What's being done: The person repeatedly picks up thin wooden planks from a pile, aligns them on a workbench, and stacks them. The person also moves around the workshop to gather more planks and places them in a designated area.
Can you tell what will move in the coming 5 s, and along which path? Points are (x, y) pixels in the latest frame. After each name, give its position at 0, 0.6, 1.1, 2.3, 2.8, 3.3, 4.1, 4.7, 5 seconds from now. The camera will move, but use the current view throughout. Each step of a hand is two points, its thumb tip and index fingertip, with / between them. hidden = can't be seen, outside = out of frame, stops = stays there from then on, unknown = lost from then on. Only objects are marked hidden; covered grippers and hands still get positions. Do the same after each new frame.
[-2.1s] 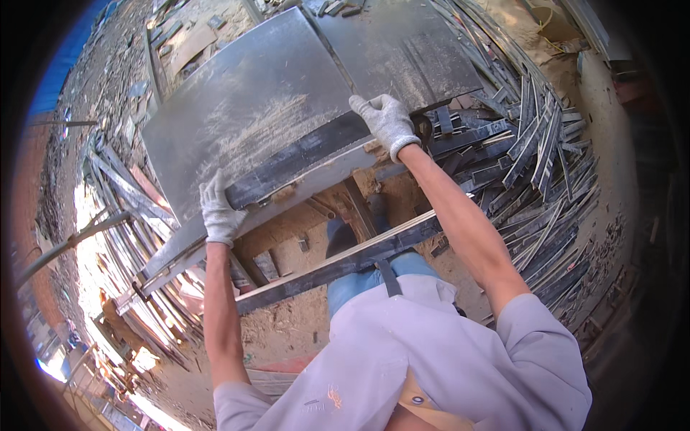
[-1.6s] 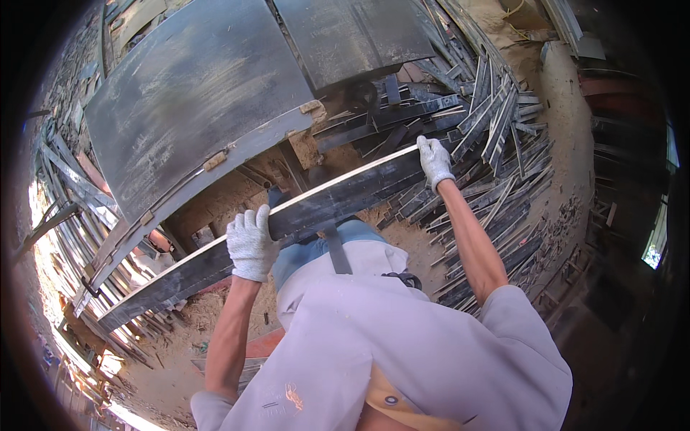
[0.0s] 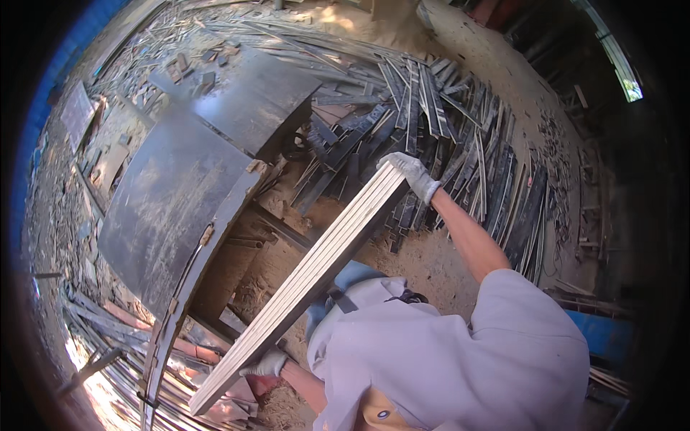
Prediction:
bundle of black-faced plywood strips: (302, 286) (462, 316) (546, 349) (573, 364) (572, 365) (588, 345) (616, 277) (601, 191) (594, 148)
left hand: (237, 368)/(236, 343) (415, 248)/(407, 223) (546, 262)/(537, 258) (572, 347)/(568, 350) (556, 296)/(548, 296) (571, 327)/(575, 313) (604, 286)/(604, 279) (610, 196)/(606, 193) (601, 149)/(597, 147)
right hand: (396, 160)/(386, 166) (518, 288)/(513, 286) (556, 389)/(554, 382) (579, 364)/(574, 373) (576, 364)/(570, 373) (586, 344)/(590, 343) (619, 274)/(619, 271) (597, 217)/(595, 217) (595, 166)/(592, 167)

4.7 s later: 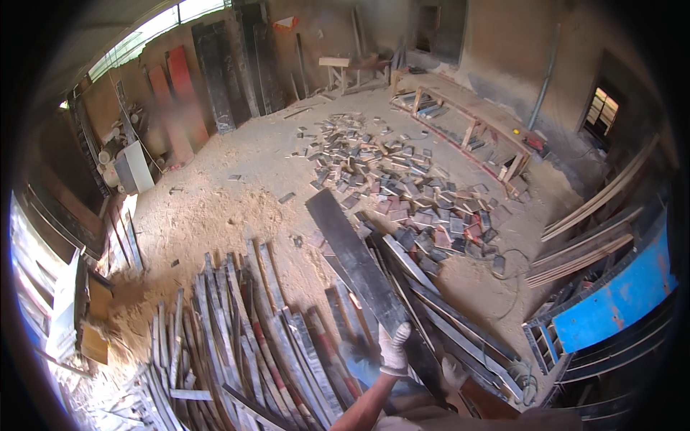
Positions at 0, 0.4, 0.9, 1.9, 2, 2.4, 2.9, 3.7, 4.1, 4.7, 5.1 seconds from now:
bundle of black-faced plywood strips: (383, 302) (276, 195) (279, 111) (309, 62) (316, 57) (329, 40) (338, 31) (347, 31) (347, 35) (343, 29) (344, 30)
left hand: (406, 325)/(395, 309) (282, 187)/(279, 194) (283, 113)/(283, 119) (309, 60)/(309, 65) (316, 56)/(316, 60) (329, 42)/(328, 44) (342, 29)/(341, 26) (336, 46)/(333, 46) (337, 48)/(334, 48) (338, 51)/(334, 52) (338, 53)/(335, 55)
right hand: (443, 359)/(439, 357) (326, 227)/(328, 237) (290, 130)/(294, 140) (309, 73)/(311, 77) (315, 69)/(317, 73) (328, 50)/(331, 52) (344, 31)/(346, 31) (350, 27)/(350, 28) (348, 30)/(347, 32) stops

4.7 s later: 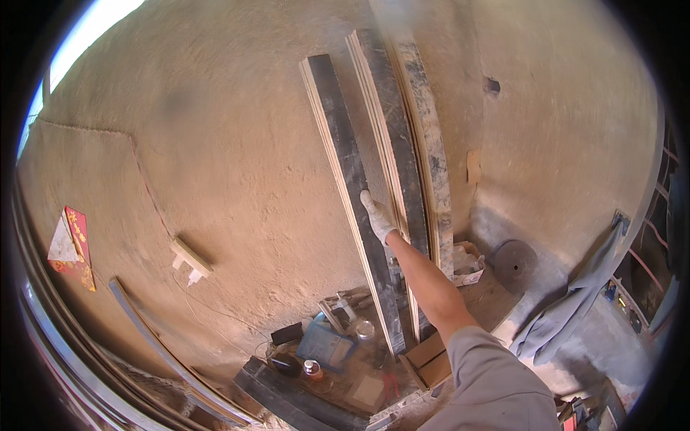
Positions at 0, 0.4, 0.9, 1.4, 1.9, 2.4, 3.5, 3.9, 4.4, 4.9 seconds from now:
bundle of black-faced plywood strips: (356, 199) (362, 205) (285, 306) hidden hidden hidden hidden hidden hidden hidden
right hand: (362, 193)/(361, 203) (359, 196)/(369, 201) (294, 424)/(295, 419) outside unknown

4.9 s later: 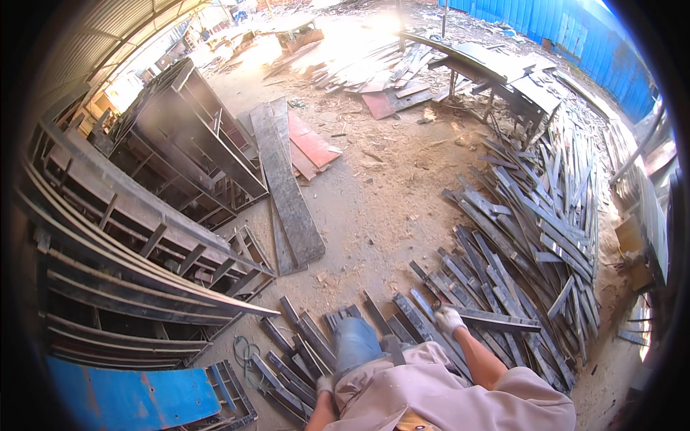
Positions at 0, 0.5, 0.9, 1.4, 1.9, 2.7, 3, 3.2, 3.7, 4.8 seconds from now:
left hand: (334, 370)/(336, 372) (290, 179)/(290, 177) (311, 113)/(313, 115) (335, 89)/(334, 93) (371, 34)/(372, 35) (407, 29)/(409, 29) stops
right hand: (439, 319)/(440, 320) (396, 226)/(400, 229) (389, 130)/(393, 133) (393, 79)/(395, 82) (405, 51)/(403, 53) (404, 39)/(402, 35) stops

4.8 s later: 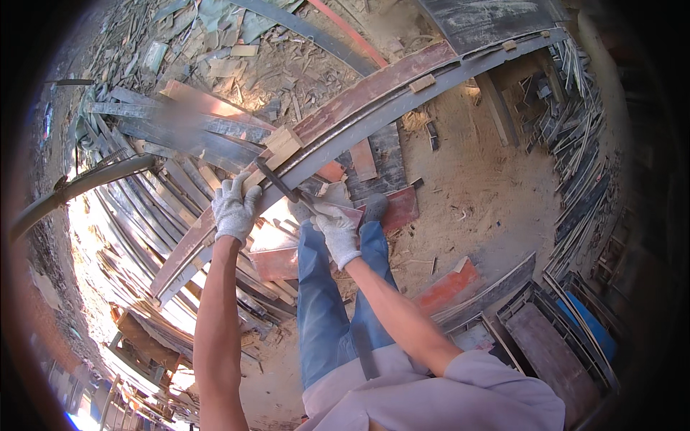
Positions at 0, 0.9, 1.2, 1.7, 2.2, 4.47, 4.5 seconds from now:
black metal C-clamp: (277, 181) (273, 186) (285, 175) (332, 140) stops
left hand: (257, 190)/(246, 174) (260, 185)/(252, 171) (276, 173)/(268, 157) (318, 141)/(308, 126) (323, 142)/(313, 126) stops
right hand: (315, 215)/(314, 209) (313, 211)/(318, 202) (323, 200)/(329, 189) (359, 169)/(364, 168) (366, 167)/(370, 163) (394, 172)/(377, 190) (395, 173)/(376, 190)

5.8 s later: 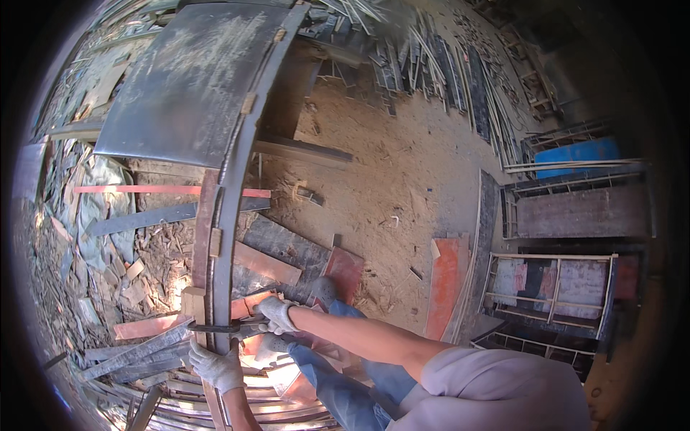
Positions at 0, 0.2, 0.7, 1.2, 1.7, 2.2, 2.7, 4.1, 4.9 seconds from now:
black metal C-clamp: (216, 329) (217, 315) hidden hidden hidden hidden hidden hidden hidden
gray-black plywood strip: hidden hidden hidden hidden hidden (494, 75) (494, 75) (487, 86) (481, 86)
left hand: (231, 341)/(188, 335) (234, 328)/(193, 321) (323, 293)/(273, 287) (449, 194)/(433, 197) (515, 113)/(509, 112) (514, 105)/(508, 105) (478, 96)/(469, 93) (473, 97)/(472, 99) (471, 95)/(470, 96)
right hand: (253, 303)/(254, 317) (259, 298)/(259, 310) (503, 256)/(499, 262) (526, 221)/(522, 223) (523, 222)/(524, 227) (535, 123)/(536, 125) (484, 100)/(485, 105) (477, 104)/(478, 103) (475, 95)/(472, 100)

